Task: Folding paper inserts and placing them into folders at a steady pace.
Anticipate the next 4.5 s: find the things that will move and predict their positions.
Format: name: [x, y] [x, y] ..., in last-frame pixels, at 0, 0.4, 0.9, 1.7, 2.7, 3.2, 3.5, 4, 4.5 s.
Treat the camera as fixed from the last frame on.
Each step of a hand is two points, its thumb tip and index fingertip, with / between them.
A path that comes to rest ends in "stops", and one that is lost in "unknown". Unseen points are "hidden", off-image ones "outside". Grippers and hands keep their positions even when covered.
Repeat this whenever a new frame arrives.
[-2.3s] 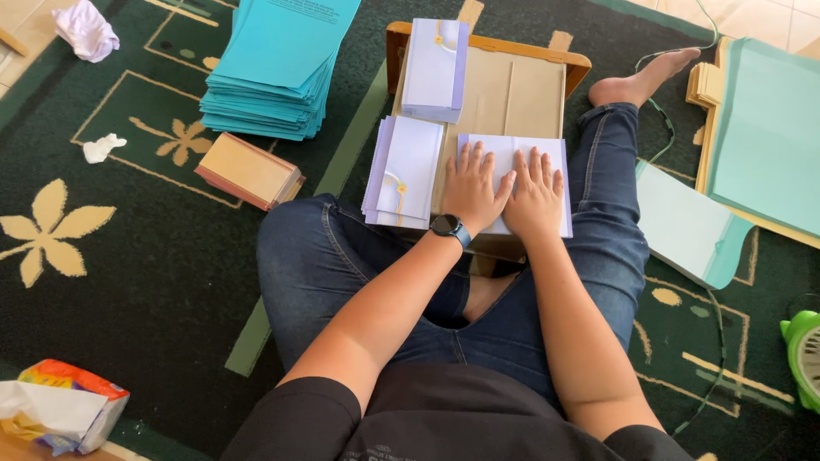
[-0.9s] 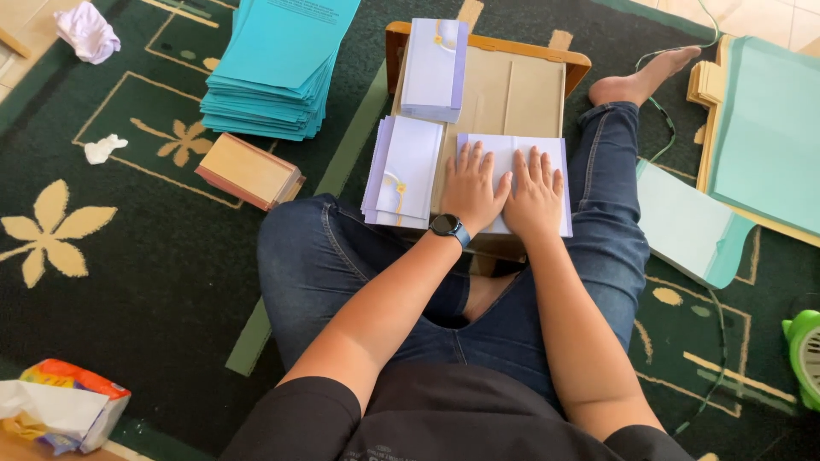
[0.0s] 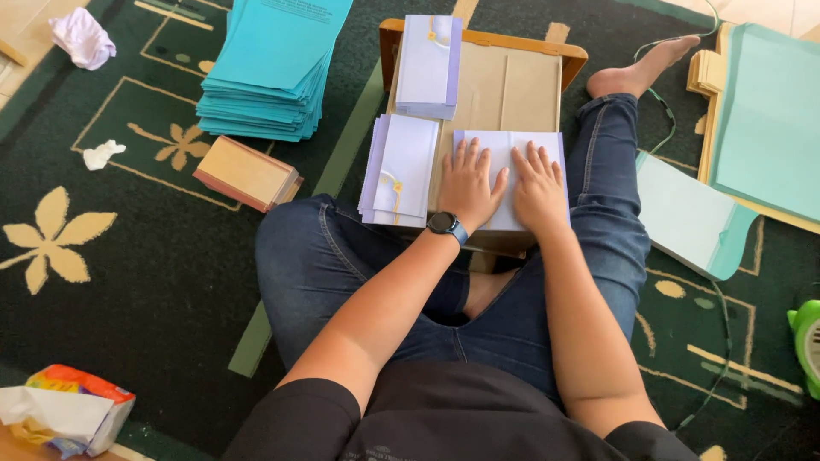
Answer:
lavender paper insert: [482, 179] [484, 178] [488, 177] [461, 138] [412, 173] stops
lavender paper insert: hidden hidden hidden [522, 181] [511, 180] [524, 176] [512, 177] [501, 172] [491, 178]
left hand: [508, 171]/[488, 153] [506, 170]/[487, 153] [528, 234]/[540, 196] [442, 179]/[468, 151] [529, 197]/[526, 162] [511, 179]/[518, 158] [512, 159]/[512, 156] [480, 166]/[485, 131] [486, 176]/[494, 137]
right hand: [522, 179]/[514, 151] [505, 182]/[514, 152] [560, 160]/[550, 134] [575, 157]/[564, 139] [548, 195]/[565, 187] [515, 220]/[529, 179] [509, 217]/[515, 181] [518, 210]/[512, 184] [517, 205]/[508, 183]

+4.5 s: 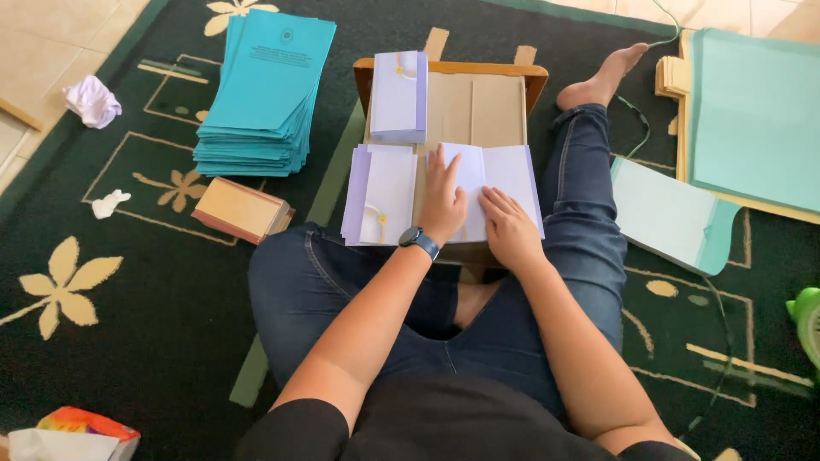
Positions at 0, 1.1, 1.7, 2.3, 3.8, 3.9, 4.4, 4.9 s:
lavender paper insert: [461, 192] [455, 194] [454, 196] [457, 190] [385, 191] stops
left hand: [457, 190]/[459, 154] [463, 194]/[459, 164] [465, 194]/[461, 166] [498, 238]/[498, 207] [491, 211]/[485, 181] [491, 210]/[483, 180] [484, 186]/[487, 184] [472, 189]/[485, 194]
right hand: [488, 215]/[478, 196] [494, 220]/[478, 190] [485, 212]/[489, 179] [521, 200]/[539, 175] [515, 203]/[538, 183] [518, 200]/[538, 178] [499, 201]/[482, 187] [491, 206]/[487, 183]

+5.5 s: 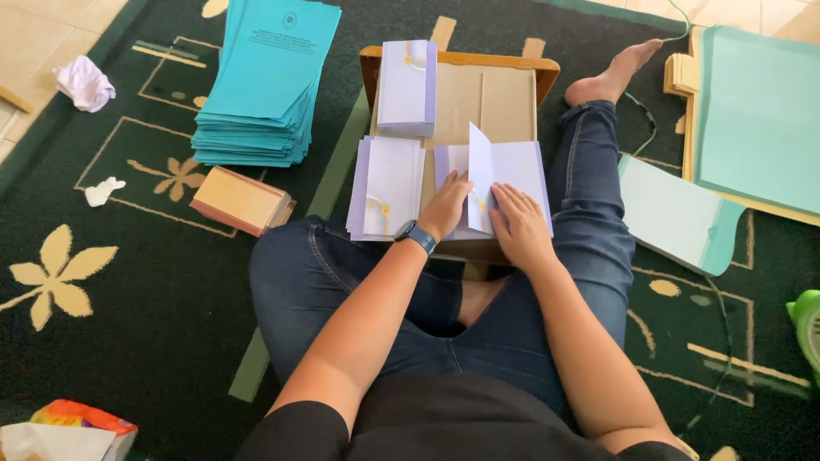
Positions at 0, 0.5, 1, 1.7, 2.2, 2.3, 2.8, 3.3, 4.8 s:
lavender paper insert: [475, 186] [466, 190] [467, 191] [465, 190] [464, 190] [463, 191] [466, 189] [463, 190] [394, 186]
left hand: [470, 186]/[477, 176] [475, 185]/[450, 138] [478, 197]/[472, 168] [474, 194]/[467, 164] [472, 193]/[465, 161] [471, 194]/[464, 161] [471, 194]/[461, 161] [469, 196]/[463, 162] [396, 237]/[415, 217]
right hand: [491, 212]/[492, 187] [500, 213]/[488, 190] [494, 185]/[482, 161] [493, 176]/[481, 151] [496, 190]/[483, 164] [493, 180]/[481, 154] [495, 193]/[483, 166] [495, 196]/[516, 169] [532, 189]/[542, 188]

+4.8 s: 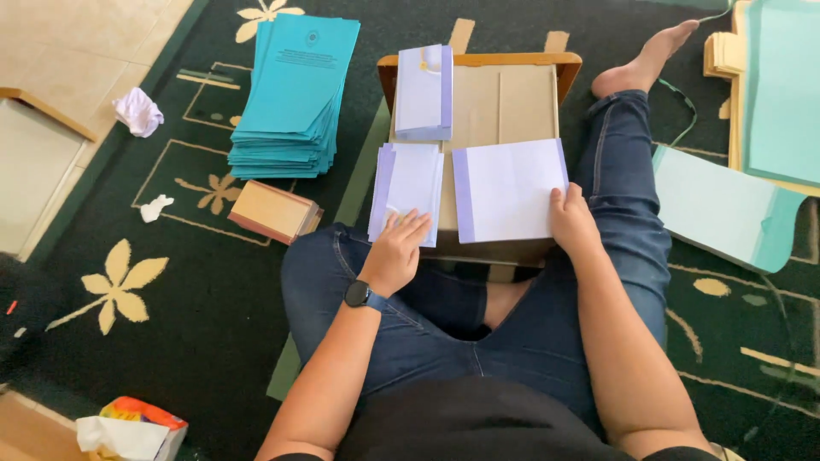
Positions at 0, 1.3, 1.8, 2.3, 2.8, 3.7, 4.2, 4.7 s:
lavender paper insert: [510, 191] [509, 188] [500, 188] [489, 191] stops
left hand: [415, 244]/[434, 224] [524, 192]/[517, 184] [512, 185]/[517, 181] [476, 181]/[460, 144] [496, 198]/[492, 169] [493, 196]/[488, 166] [486, 196]/[485, 170] [482, 198]/[482, 169]
right hand: [554, 190]/[566, 187] [544, 190]/[529, 181] [540, 192]/[550, 161] [510, 220]/[509, 197] [518, 194]/[501, 169] [496, 197]/[501, 169] [495, 200]/[501, 172] [494, 205]/[502, 177]

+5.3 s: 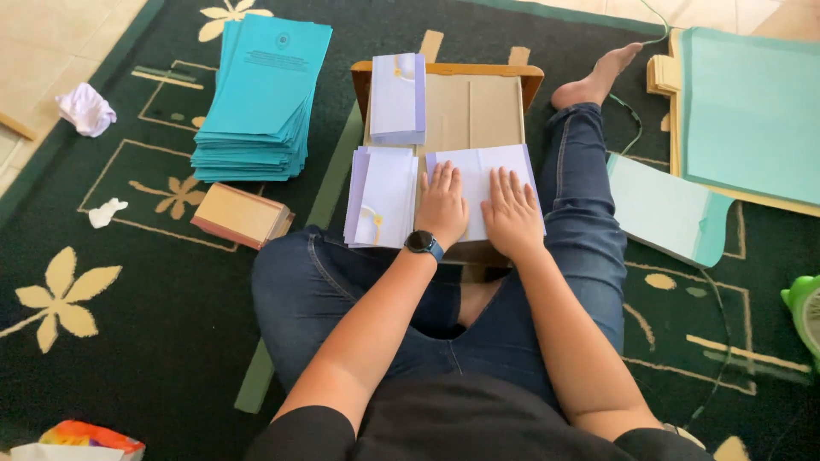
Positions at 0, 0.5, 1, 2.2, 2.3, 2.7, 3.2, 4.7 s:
lavender paper insert: [457, 195] [459, 194] [465, 192] [387, 196] stops
lavender paper insert: hidden hidden hidden [482, 193] [484, 191] [482, 188] [477, 189] [456, 198]
left hand: [458, 198]/[458, 171] [492, 231]/[498, 210] [482, 234]/[492, 223] [496, 212]/[486, 179] [497, 211]/[486, 179] [498, 194]/[488, 183] [487, 178]/[489, 176] [463, 192]/[456, 168]
right hand: [484, 204]/[492, 174] [525, 187]/[528, 187] [527, 185]/[530, 187] [519, 201]/[535, 199] [519, 200]/[536, 195] [496, 209]/[524, 171] [496, 202]/[499, 179] [479, 190]/[474, 167]

